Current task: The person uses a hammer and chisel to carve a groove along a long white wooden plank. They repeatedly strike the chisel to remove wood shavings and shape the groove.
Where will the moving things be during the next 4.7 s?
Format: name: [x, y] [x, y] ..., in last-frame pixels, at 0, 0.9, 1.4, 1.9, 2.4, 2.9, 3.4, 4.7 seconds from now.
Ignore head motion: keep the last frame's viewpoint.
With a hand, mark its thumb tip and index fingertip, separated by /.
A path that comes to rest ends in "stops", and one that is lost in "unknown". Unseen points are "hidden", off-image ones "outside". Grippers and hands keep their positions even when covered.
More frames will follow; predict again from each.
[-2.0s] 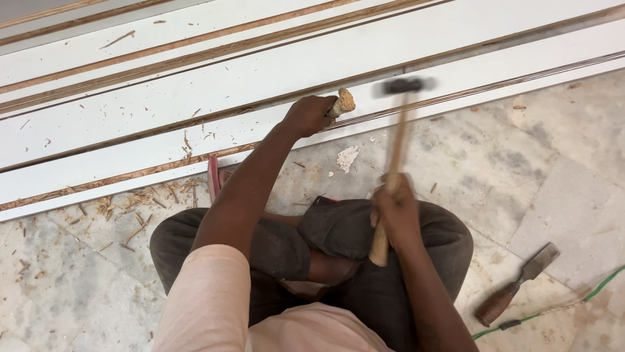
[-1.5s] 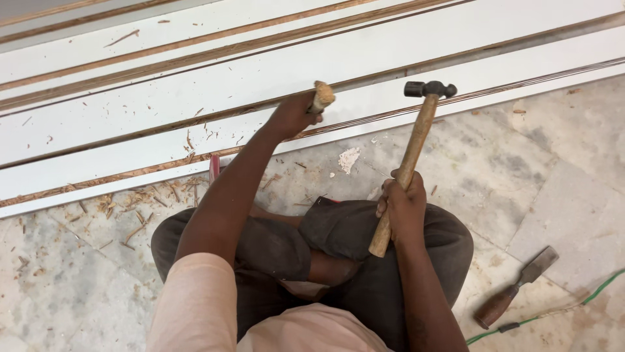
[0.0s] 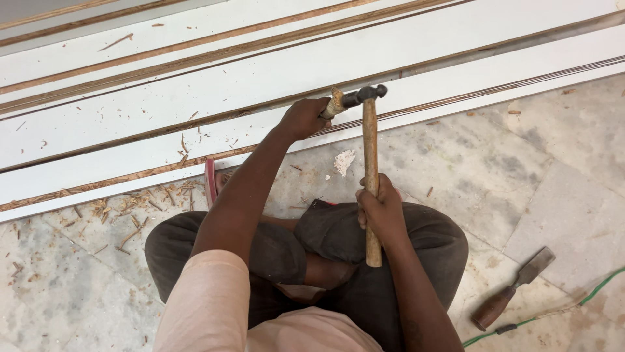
ball-peen hammer with wooden handle: [371, 158] [369, 161] [370, 161] [376, 160] [379, 162] [375, 162] [385, 160] [396, 153]
chisel with frayed pale wooden handle: [328, 110] [328, 113] [328, 115] [328, 115] [326, 114] [308, 113] [332, 114] [307, 112]
left hand: [330, 126]/[330, 111] [331, 127]/[331, 110] [330, 130]/[330, 115] [330, 130]/[330, 115] [328, 130]/[328, 113] [310, 128]/[309, 115] [334, 129]/[333, 111] [312, 125]/[310, 113]
right hand: [361, 192]/[362, 184] [362, 190]/[364, 183] [360, 192]/[361, 185] [362, 191]/[365, 183] [365, 191]/[368, 183] [360, 191]/[363, 182] [368, 188]/[371, 178] [373, 183]/[377, 177]

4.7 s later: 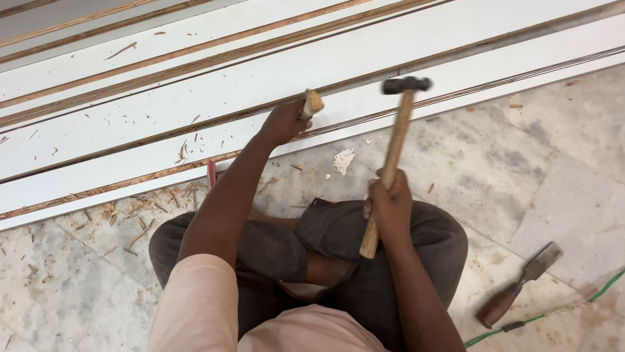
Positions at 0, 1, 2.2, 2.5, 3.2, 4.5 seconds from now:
ball-peen hammer with wooden handle: [394, 151] [387, 153] [403, 105] [389, 137] [380, 157] [384, 155]
chisel with frayed pale wooden handle: [307, 111] [318, 106] [321, 111] [333, 109] [340, 109] [316, 103]
left hand: [311, 124]/[309, 113] [328, 113]/[326, 105] [331, 116]/[322, 110] [338, 120]/[333, 104] [341, 121]/[342, 103] [322, 116]/[321, 101]
right hand: [372, 182]/[376, 176] [368, 180]/[373, 176] [375, 175]/[387, 162] [385, 180]/[387, 172] [378, 182]/[382, 176] [369, 178]/[373, 177]

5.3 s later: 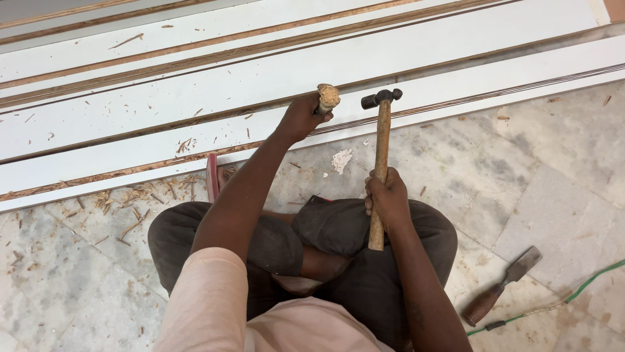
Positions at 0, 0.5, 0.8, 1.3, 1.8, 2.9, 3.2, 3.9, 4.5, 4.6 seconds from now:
ball-peen hammer with wooden handle: [382, 154] [379, 153] [379, 153] [385, 145] [384, 142] [369, 164] [402, 146] [409, 138] [371, 164] [364, 166]
chisel with frayed pale wooden handle: [322, 107] [315, 111] [315, 112] [316, 113] [328, 114] [327, 125] [316, 111] [339, 108] [323, 128] [305, 127]
left hand: [331, 116]/[327, 109] [327, 117]/[321, 108] [325, 118]/[320, 110] [327, 119]/[318, 113] [333, 123]/[327, 114] [320, 126]/[322, 125] [318, 123]/[315, 110] [342, 119]/[339, 103] [316, 131]/[321, 125] [297, 131]/[303, 122]
right hand: [368, 180]/[371, 176] [367, 180]/[369, 176] [366, 180]/[369, 176] [370, 181]/[373, 172] [373, 182]/[379, 176] [362, 190]/[364, 185] [382, 176]/[385, 172] [381, 175]/[385, 168] [363, 187]/[364, 183] [361, 187]/[362, 185]

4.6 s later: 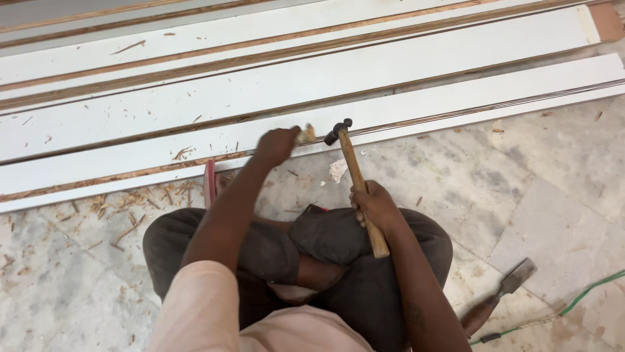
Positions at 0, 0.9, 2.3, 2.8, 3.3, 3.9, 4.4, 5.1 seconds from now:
ball-peen hammer with wooden handle: [355, 174] [460, 184] [406, 334] [348, 217] [424, 301] [470, 133] [395, 170] [387, 168]
chisel with frayed pale wooden handle: [299, 138] [29, 190] [318, 209] [328, 210] [340, 190] [317, 120] [323, 128] [327, 130]
left hand: [291, 142]/[296, 133] [65, 179]/[27, 168] [347, 222]/[346, 197] [343, 230]/[350, 179] [360, 213]/[359, 156] [355, 138]/[344, 129] [341, 137]/[331, 134] [338, 137]/[329, 130]
right hand: [353, 195]/[353, 193] [422, 192]/[427, 191] [387, 327]/[385, 284] [309, 216]/[321, 196] [355, 205]/[338, 203] [449, 149]/[435, 145] [380, 190]/[379, 195] [370, 191]/[375, 194]

